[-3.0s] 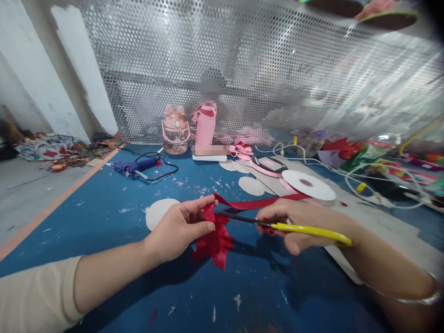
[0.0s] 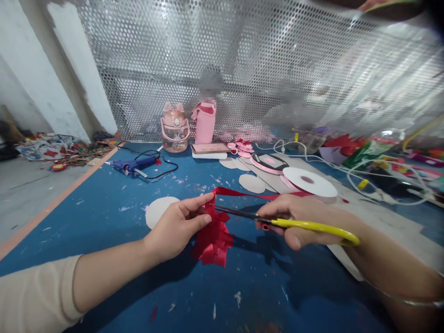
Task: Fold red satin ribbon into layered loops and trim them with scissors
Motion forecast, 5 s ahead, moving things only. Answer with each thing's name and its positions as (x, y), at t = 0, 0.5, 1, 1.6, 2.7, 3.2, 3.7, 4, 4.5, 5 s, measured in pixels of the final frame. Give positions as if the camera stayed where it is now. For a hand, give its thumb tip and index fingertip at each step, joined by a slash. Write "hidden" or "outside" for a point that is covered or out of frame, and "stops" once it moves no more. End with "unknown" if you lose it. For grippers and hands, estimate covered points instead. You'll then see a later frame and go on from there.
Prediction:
yellow and red handled scissors: (279, 222) (272, 226) (272, 229) (297, 167) (292, 168) (299, 182) (314, 154) (258, 171) (236, 156) (243, 170)
red satin ribbon: (239, 193) (243, 202) (244, 204) (259, 203) (237, 212) (251, 239) (270, 273) (256, 224) (220, 170) (216, 173)
white spool of red ribbon: (308, 180) (308, 180) (308, 180) (308, 180) (286, 180) (279, 176) (307, 178) stops
left hand: (215, 217)/(216, 195) (220, 226)/(221, 201) (220, 231)/(224, 205) (212, 213)/(208, 204) (161, 235)/(165, 226) unknown
right hand: (291, 247)/(266, 234) (277, 259)/(258, 237) (268, 257)/(261, 242) (284, 158)/(279, 152) (287, 166)/(289, 164) (292, 183)/(294, 179) (305, 155)/(305, 153) (241, 164)/(239, 177) (215, 171)/(222, 157) (229, 171)/(229, 174)

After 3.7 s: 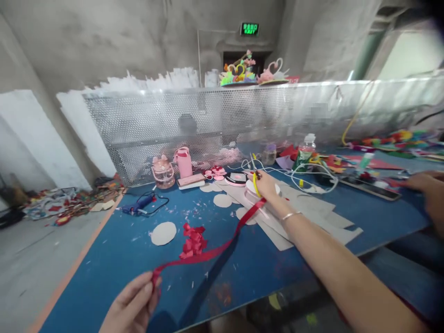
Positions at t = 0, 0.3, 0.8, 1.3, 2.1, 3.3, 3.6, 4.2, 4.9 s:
yellow and red handled scissors: (254, 174) (207, 197) (197, 190) (204, 196) (235, 226) (225, 230) (230, 222) (222, 225) (219, 227)
red satin ribbon: (216, 252) (209, 228) (190, 200) (190, 202) (200, 198) stops
left hand: (156, 285)/(148, 275) (182, 207)/(177, 200) (181, 213)/(181, 202) (194, 225)/(196, 217) (196, 230)/(198, 216) (197, 235)/(202, 221) (196, 239)/(202, 221) (195, 227)/(200, 229) (195, 227)/(198, 232)
right hand: (248, 176)/(250, 173) (195, 196)/(201, 202) (186, 202)/(191, 191) (195, 200)/(199, 200) (235, 242)/(228, 232) (220, 242)/(230, 240) (224, 232)/(228, 233) (222, 234)/(223, 237) (217, 233)/(220, 239)

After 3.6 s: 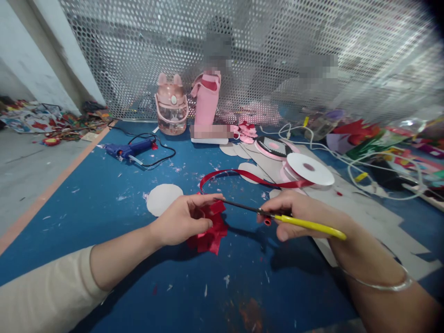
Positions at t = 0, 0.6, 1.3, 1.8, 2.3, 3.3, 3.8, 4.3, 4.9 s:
yellow and red handled scissors: (279, 217) (266, 220) (261, 221) (267, 205) (280, 197) (267, 223) (264, 225) stops
red satin ribbon: (229, 172) (229, 171) (230, 171) (218, 174) (226, 170) (235, 170) stops
left hand: (216, 227)/(227, 200) (216, 208)/(221, 211) (215, 208)/(218, 214) (210, 225)/(225, 205) (217, 209)/(218, 199) (219, 220)/(225, 196) stops
right hand: (278, 240)/(262, 225) (283, 250)/(254, 230) (270, 243)/(250, 233) (288, 216)/(246, 213) (264, 208)/(254, 190) (270, 251)/(246, 225) (264, 255)/(250, 231) (270, 254)/(244, 228) (292, 255)/(250, 234)

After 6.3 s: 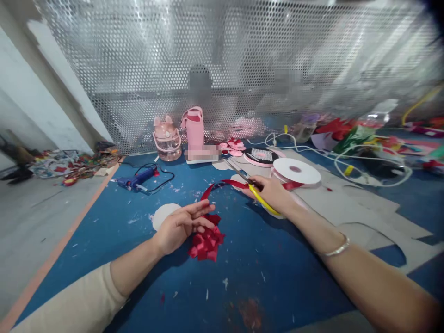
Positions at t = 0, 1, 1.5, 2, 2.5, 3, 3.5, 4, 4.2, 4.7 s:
yellow and red handled scissors: (254, 189) (241, 195) (242, 194) (241, 195) (243, 194) (246, 188) (242, 211) (242, 201) (239, 207) (263, 202)
red satin ribbon: (225, 182) (209, 186) (209, 186) (209, 186) (211, 185) (217, 202) (221, 203) (221, 195) (219, 201) (219, 187)
right hand: (242, 189)/(246, 182) (238, 199)/(239, 192) (237, 198)/(238, 191) (238, 200)/(238, 191) (239, 201)/(239, 194) (234, 185)/(234, 190) (227, 209)/(229, 208) (225, 216)/(231, 206) (218, 222)/(227, 207) (253, 214)/(240, 196)

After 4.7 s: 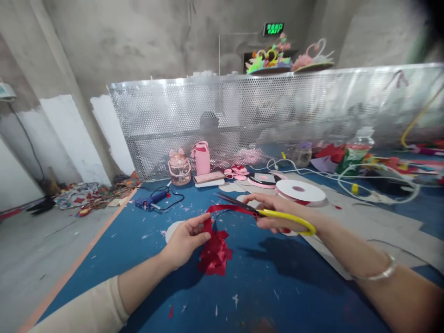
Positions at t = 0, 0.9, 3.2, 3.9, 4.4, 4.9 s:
yellow and red handled scissors: (264, 213) (256, 240) (262, 235) (259, 237) stops
red satin ribbon: (225, 207) (233, 209) (233, 210) stops
left hand: (214, 236)/(211, 215) (220, 247)/(220, 224) (217, 242)/(217, 220) (219, 247)/(219, 223) (220, 251)/(221, 226) (220, 252)/(221, 226)
right hand: (255, 224)/(243, 210) (254, 262)/(254, 252) (264, 255)/(256, 244) (259, 258)/(259, 250) unknown

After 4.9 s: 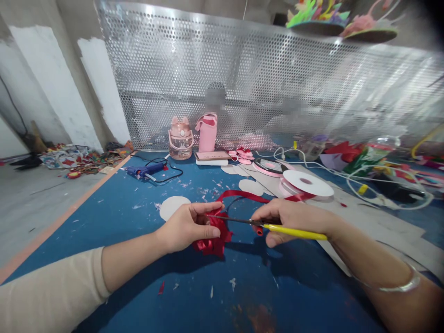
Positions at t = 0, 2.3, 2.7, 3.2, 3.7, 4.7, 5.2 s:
yellow and red handled scissors: (266, 226) (278, 223) (268, 226) (264, 226) (274, 212) (278, 219) (267, 225)
red satin ribbon: (239, 193) (240, 202) (241, 203) (241, 204) (239, 203) (241, 194) (241, 196)
left hand: (223, 234)/(224, 206) (219, 221)/(219, 198) (221, 227)/(221, 202) (222, 230)/(221, 203) (212, 230)/(221, 202) (218, 218)/(218, 197) (220, 225)/(221, 201)
right hand: (268, 250)/(261, 236) (281, 247)/(254, 223) (268, 251)/(249, 233) (268, 252)/(248, 232) (270, 233)/(252, 221) (272, 237)/(264, 228) (262, 245)/(258, 237)

